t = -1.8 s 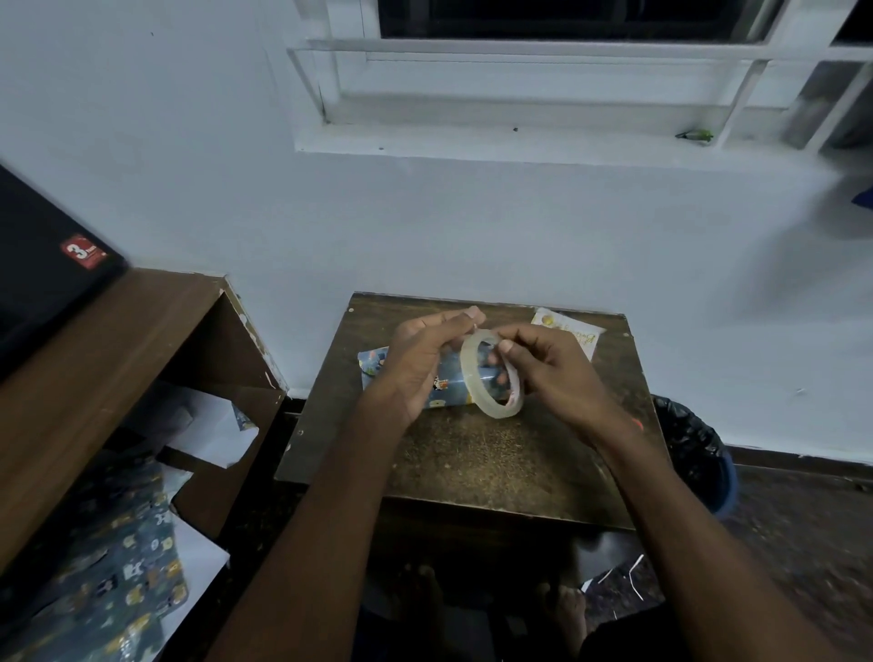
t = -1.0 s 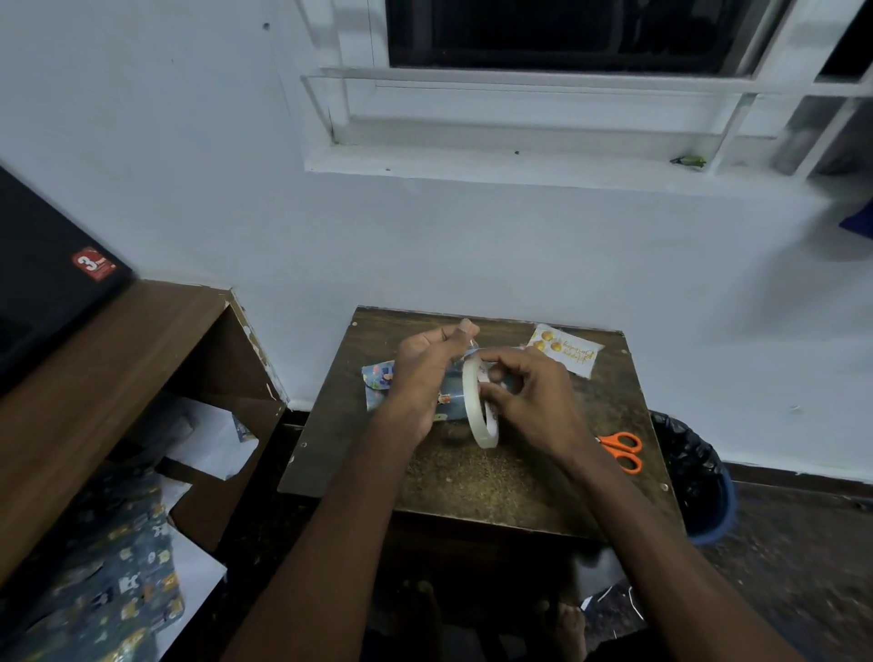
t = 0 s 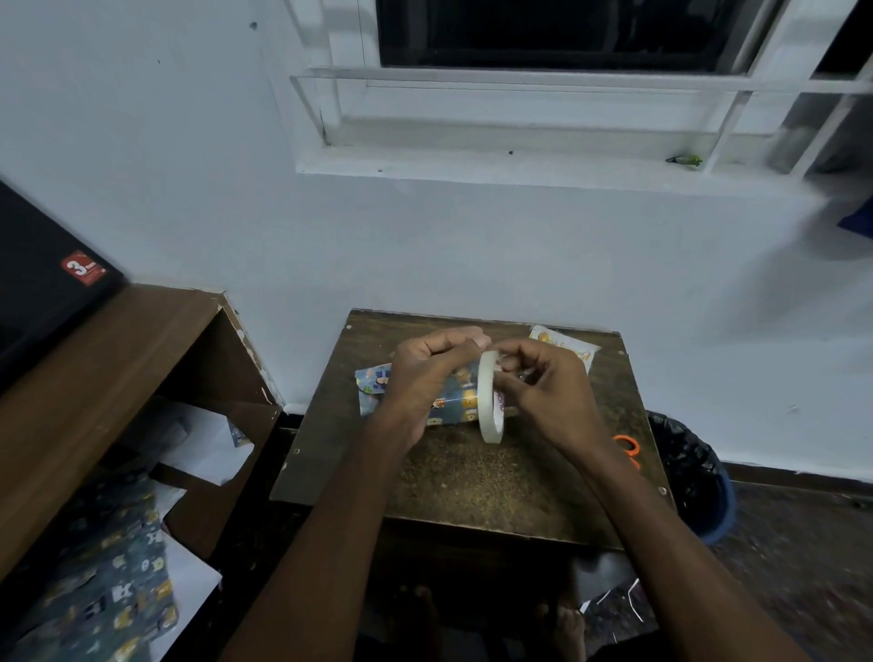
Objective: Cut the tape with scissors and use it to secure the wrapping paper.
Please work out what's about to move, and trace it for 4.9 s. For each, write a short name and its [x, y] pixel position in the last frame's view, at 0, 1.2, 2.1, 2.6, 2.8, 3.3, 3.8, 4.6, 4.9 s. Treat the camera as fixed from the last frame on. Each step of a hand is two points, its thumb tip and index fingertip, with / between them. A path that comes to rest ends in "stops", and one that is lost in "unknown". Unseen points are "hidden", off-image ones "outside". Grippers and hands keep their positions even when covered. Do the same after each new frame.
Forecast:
roll of clear tape: [490, 397] [492, 404] [516, 428] [534, 450] [556, 454] [553, 452] [542, 449] [527, 432] [530, 432]
orange-handled scissors: [626, 449] [626, 449] [626, 449] [626, 449] [626, 449] [610, 462] [597, 449] [598, 414] [586, 417]
left hand: [481, 344]/[483, 343] [478, 343]/[485, 343] [514, 378]/[509, 354] [522, 395]/[539, 383] [537, 404]/[556, 387] [529, 404]/[550, 384] [525, 400]/[542, 380] [501, 385]/[527, 365] [502, 385]/[530, 363]
right hand: [490, 374]/[484, 356] [494, 382]/[481, 365] [517, 406]/[506, 390] [612, 440]/[602, 433] [617, 445]/[609, 440] [621, 450]/[608, 438] [607, 451]/[604, 425] [594, 446]/[588, 402] [595, 432]/[570, 395]

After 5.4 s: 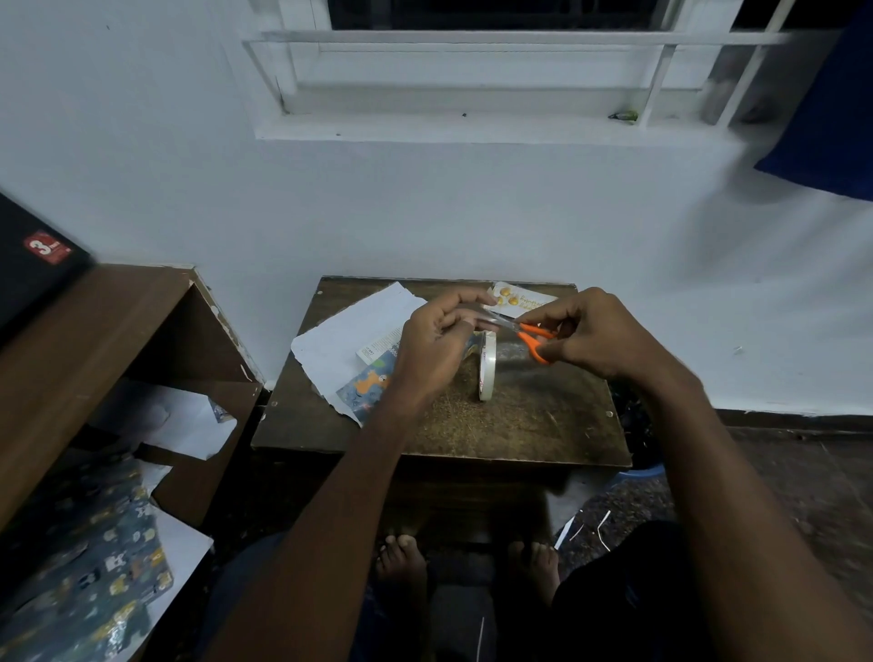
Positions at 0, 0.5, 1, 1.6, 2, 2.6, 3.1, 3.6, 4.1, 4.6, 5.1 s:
roll of clear tape: [487, 366] [486, 365] [485, 365] [484, 362] [483, 363] [476, 356] stops
orange-handled scissors: [527, 333] [531, 321] [522, 317] [517, 313] [518, 312] [530, 319] [524, 355] [517, 369] [531, 370] [527, 377] [527, 377]
left hand: [460, 325]/[488, 304] [469, 322]/[488, 306] [472, 318]/[488, 299] [471, 314]/[487, 303] [468, 315]/[486, 310] [463, 319]/[476, 301] stops
right hand: [539, 351]/[517, 321] [540, 344]/[521, 304] [532, 339]/[513, 301] [530, 324]/[514, 293] [534, 320]/[515, 295] [539, 333]/[524, 307] [530, 367]/[518, 371] [531, 368]/[522, 372] [543, 375]/[541, 364] [505, 363]/[495, 357] [500, 360]/[498, 362]

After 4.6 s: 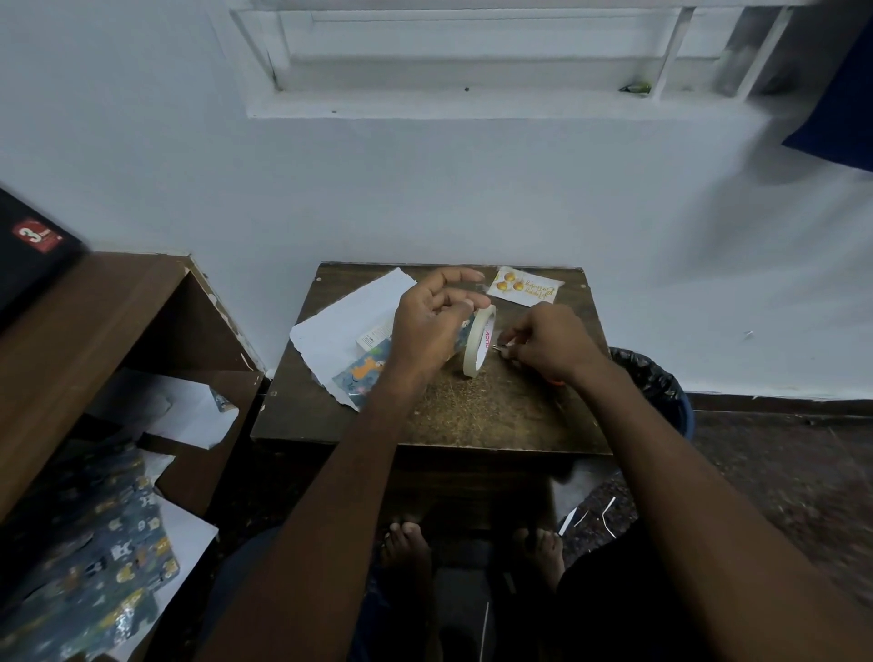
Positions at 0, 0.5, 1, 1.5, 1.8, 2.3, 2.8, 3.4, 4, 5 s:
roll of clear tape: [479, 341] [477, 341] [477, 339] [463, 326] stops
left hand: [463, 307]/[476, 281] [462, 307]/[476, 281] [461, 306]/[475, 280] [445, 292]/[455, 271] stops
right hand: [510, 350]/[500, 344] [505, 347]/[503, 349] [517, 323]/[503, 328] [491, 287]/[480, 281] [485, 285]/[472, 279] [492, 278]/[472, 272] [503, 281]/[480, 274] [486, 267]/[481, 263] [502, 256]/[485, 258] [476, 277]/[478, 273]

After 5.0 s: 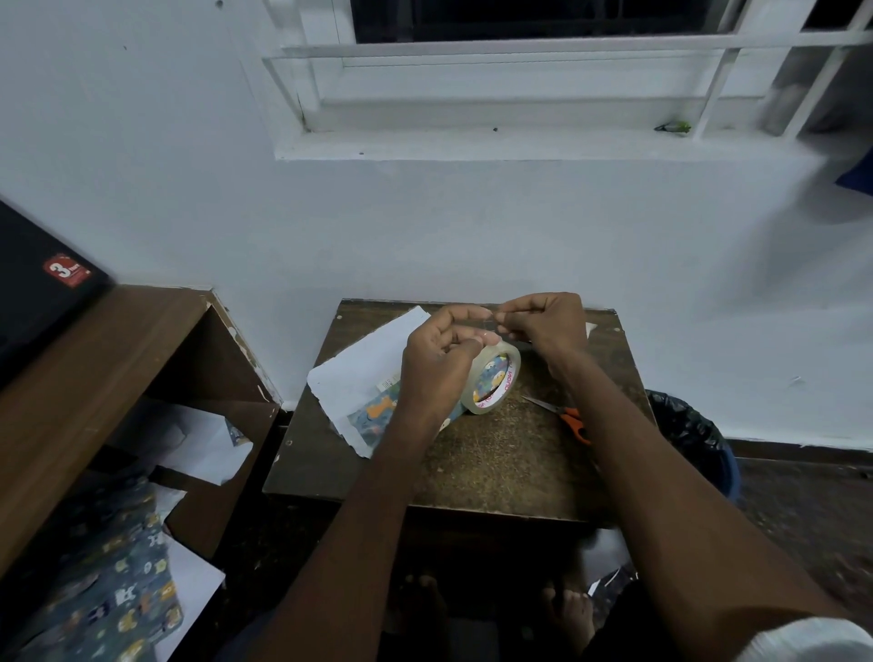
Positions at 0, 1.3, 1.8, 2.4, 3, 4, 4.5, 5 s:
roll of clear tape: [490, 377] [493, 383] [510, 407] [521, 420] [516, 411] [514, 409] stops
orange-handled scissors: [563, 415] [563, 415] [570, 424] [579, 382] [581, 381] [555, 365] [560, 365] [575, 393]
left hand: [477, 342]/[484, 321] [476, 346]/[485, 321] [490, 363]/[507, 336] [495, 372]/[515, 345] [487, 366]/[509, 334] [488, 372]/[513, 335] [497, 371]/[512, 327] [506, 368]/[487, 309]
right hand: [503, 320]/[505, 316] [540, 315]/[533, 328] [591, 429]/[578, 421] [581, 403]/[583, 375] [593, 414]/[576, 378] [565, 381]/[549, 348] [569, 374]/[553, 350] [583, 410]/[582, 391]

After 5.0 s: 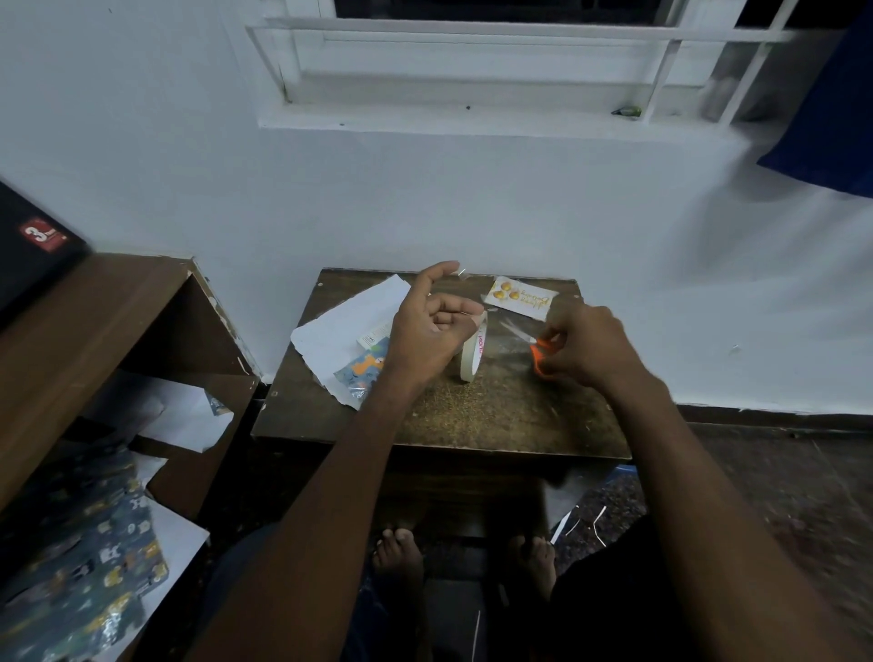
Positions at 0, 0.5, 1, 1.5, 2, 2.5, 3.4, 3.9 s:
roll of clear tape: [473, 348] [489, 347] [514, 338] [526, 339] [536, 350] stops
orange-handled scissors: [535, 345] [528, 362] stops
box in blue patterned wrapping paper: [364, 344] [364, 344] [364, 344] [364, 344] [394, 342] [373, 341] [372, 341] [387, 336]
small piece of clear tape: [461, 272] [481, 276] [476, 277] hidden hidden hidden hidden hidden
left hand: [475, 321]/[458, 268] [490, 323]/[474, 270] [501, 318]/[472, 274] [465, 308]/[445, 251] [419, 313]/[387, 260] [405, 305]/[386, 253] [361, 295]/[331, 249] [378, 283]/[350, 223]
right hand: [542, 361]/[542, 346] [485, 345]/[479, 305] [506, 339]/[509, 326] [524, 368]/[527, 352] [446, 343]/[440, 329] [418, 330]/[412, 331] [397, 332]/[400, 316] [411, 373]/[398, 310]

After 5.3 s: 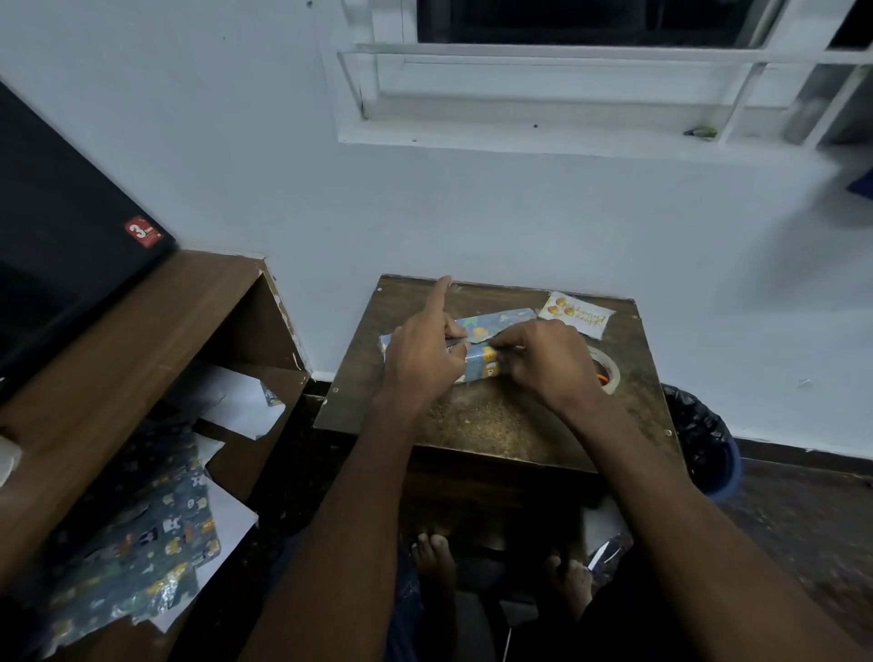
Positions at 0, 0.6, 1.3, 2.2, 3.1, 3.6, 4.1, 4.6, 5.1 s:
roll of clear tape: [597, 370] [597, 370] [597, 370] [597, 370] [574, 375] [583, 376] [584, 367] [599, 344] [591, 374]
left hand: [465, 347]/[446, 276] [470, 357]/[460, 300] [470, 377]/[469, 340] [470, 349]/[466, 331] [472, 345]/[488, 322] [562, 357]/[578, 349] [559, 353]/[574, 344] [576, 327]/[577, 328] [570, 309]/[570, 314]
right hand: [504, 352]/[490, 338] [492, 366]/[486, 355] [510, 354]/[498, 336] [512, 362]/[481, 356] [577, 360]/[563, 364] [593, 379]/[581, 378] [588, 390]/[583, 384] [593, 344]/[587, 343] [583, 349]/[578, 353]

